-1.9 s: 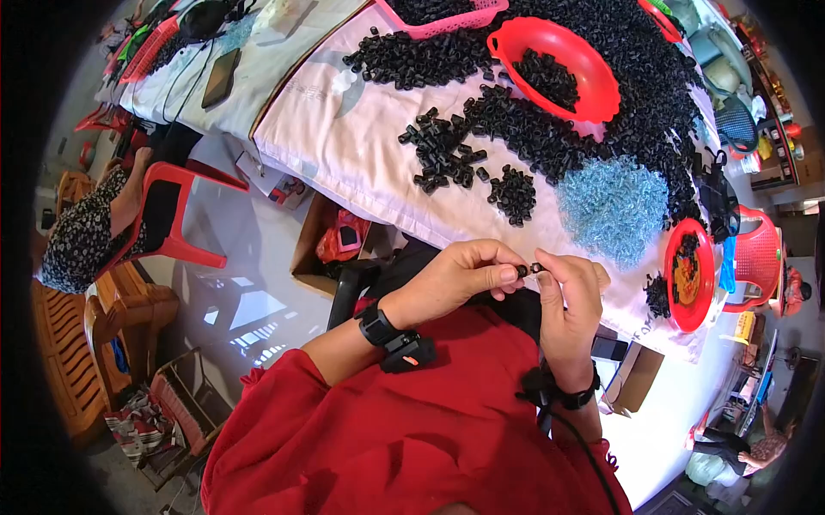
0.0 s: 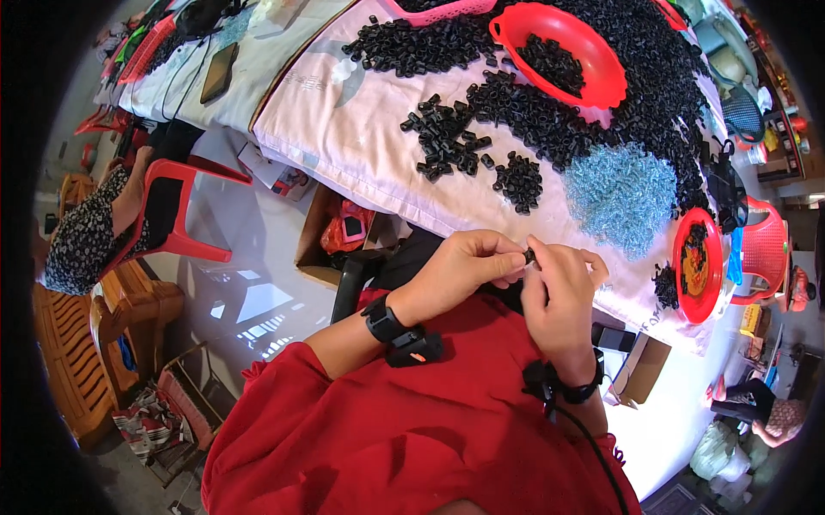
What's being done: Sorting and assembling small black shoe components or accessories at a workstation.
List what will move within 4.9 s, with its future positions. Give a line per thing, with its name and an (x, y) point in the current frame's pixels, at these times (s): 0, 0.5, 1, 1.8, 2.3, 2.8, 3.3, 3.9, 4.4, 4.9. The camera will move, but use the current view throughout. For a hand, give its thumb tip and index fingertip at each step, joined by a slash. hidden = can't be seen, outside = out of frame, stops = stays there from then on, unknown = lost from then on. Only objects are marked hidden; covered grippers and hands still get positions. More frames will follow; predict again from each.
left hand: (521, 260)/(526, 263) (523, 256)/(528, 265) (522, 252)/(525, 269) (522, 254)/(523, 272) (511, 246)/(517, 250) (507, 229)/(518, 242) (490, 177)/(504, 202) (497, 151)/(497, 168) (487, 169)/(486, 163) (509, 213)/(504, 225)
right hand: (528, 271)/(533, 242) (516, 272)/(534, 245) (520, 265)/(534, 248) (518, 271)/(531, 253) (577, 227)/(580, 214) (564, 212)/(566, 210) (576, 205)/(580, 199) (582, 214)/(583, 212) (583, 210)/(585, 205) (579, 229)/(580, 215)

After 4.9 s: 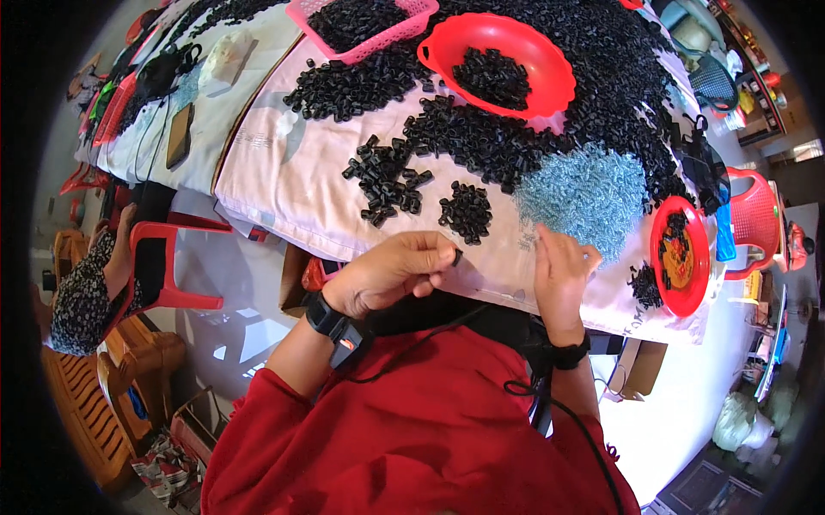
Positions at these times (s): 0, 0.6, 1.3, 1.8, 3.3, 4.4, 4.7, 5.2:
black plastic sleeve: (456, 257) (451, 245) (456, 259) (459, 267) (452, 276) (469, 277) stops
tiny clear blue bulb with wires: hidden hidden (492, 258) (466, 268) hidden hidden hidden hidden
left hand: (453, 250)/(453, 260) (450, 246)/(461, 247) (446, 257)/(465, 255) (451, 265)/(464, 261) (447, 274)/(457, 273) (459, 278)/(475, 272) stops
right hand: (539, 247)/(538, 234) (530, 252)/(534, 250) (498, 259)/(497, 247) (468, 267)/(469, 258) (482, 240)/(485, 236) (489, 280)/(484, 265) (480, 283)/(479, 268) (478, 279)/(475, 268)

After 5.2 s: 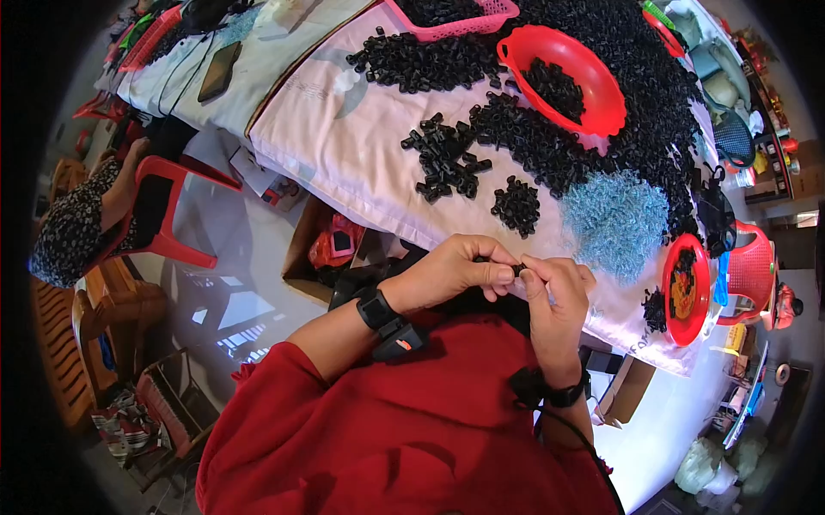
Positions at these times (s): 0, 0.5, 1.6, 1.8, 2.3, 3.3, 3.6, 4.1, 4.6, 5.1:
left hand: (509, 271)/(515, 270) (512, 277)/(519, 275) (510, 267)/(513, 287) (513, 268)/(516, 287) (514, 268)/(511, 292) (513, 267)/(510, 295) (514, 271)/(508, 299) (511, 257)/(523, 260) (499, 243)/(512, 268) (506, 226)/(520, 228)
right hand: (528, 272)/(527, 260) (526, 277)/(526, 265) (505, 287)/(525, 279) (505, 287)/(527, 279) (505, 290)/(519, 285) (508, 286)/(524, 293) (503, 293)/(516, 300) (567, 257)/(572, 247) (562, 249)/(563, 245) (563, 242)/(568, 226)

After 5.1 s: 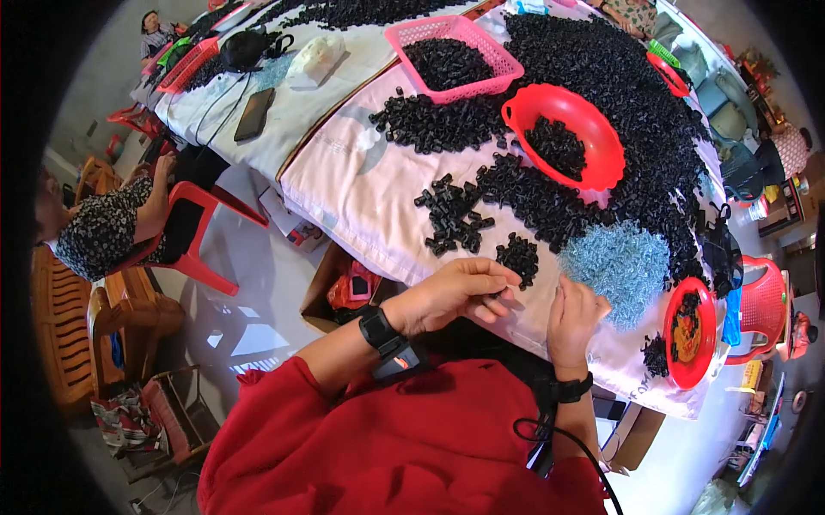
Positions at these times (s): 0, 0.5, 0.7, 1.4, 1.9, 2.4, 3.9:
left hand: (503, 277)/(517, 279) (584, 130)/(573, 137) (556, 142)/(546, 147) (495, 199)/(495, 194) (490, 221)/(483, 213) (520, 297)/(518, 290) (512, 314)/(523, 310)
right hand: (561, 292)/(565, 277) (554, 296)/(559, 281) (558, 296)/(562, 281) (557, 295)/(561, 282) (556, 297)/(562, 284) (562, 294)/(567, 281) (533, 313)/(535, 306)

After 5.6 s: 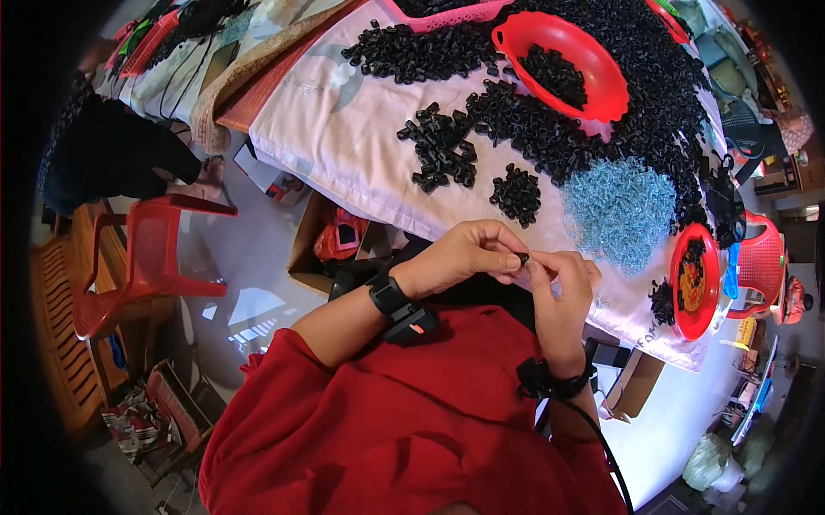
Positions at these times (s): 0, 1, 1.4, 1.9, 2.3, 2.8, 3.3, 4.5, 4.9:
left hand: (515, 260)/(523, 253) (513, 264)/(518, 257) (516, 258)/(526, 251) (515, 264)/(524, 256) (515, 264)/(523, 257) (516, 267)/(524, 257) (516, 265)/(522, 258) (520, 251)/(519, 275) (522, 257)/(523, 276)
right hand: (532, 267)/(532, 253) (532, 234)/(536, 228) (539, 254)/(542, 245) (528, 252)/(534, 251) (532, 257)/(534, 252) (540, 261)/(539, 252) (528, 273)/(536, 253) (513, 272)/(530, 269) (519, 274)/(529, 261)

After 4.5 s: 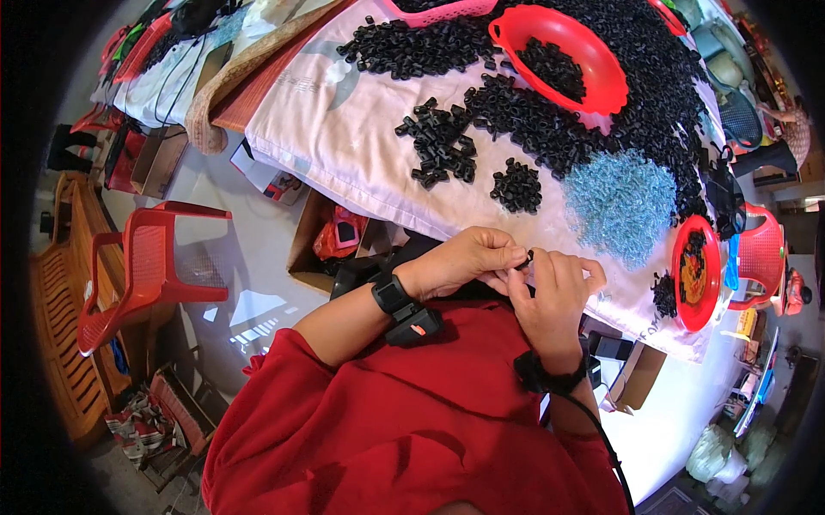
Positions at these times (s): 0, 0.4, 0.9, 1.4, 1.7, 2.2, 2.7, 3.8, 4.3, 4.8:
black plastic sleeve: hidden hidden hidden hidden hidden hidden hidden (397, 109) (400, 112) (438, 189)
left hand: (522, 246)/(522, 270) (524, 252)/(526, 271) (525, 247)/(538, 250) (516, 222)/(526, 245) (426, 141)/(423, 145) (407, 134)/(404, 131) (408, 130)/(405, 122) (403, 114)/(393, 114) (402, 114)/(389, 111) (433, 192)/(430, 187)
right hand: (515, 267)/(532, 264) (521, 269)/(531, 256) (563, 219)/(570, 222) (546, 230)/(551, 230) stops

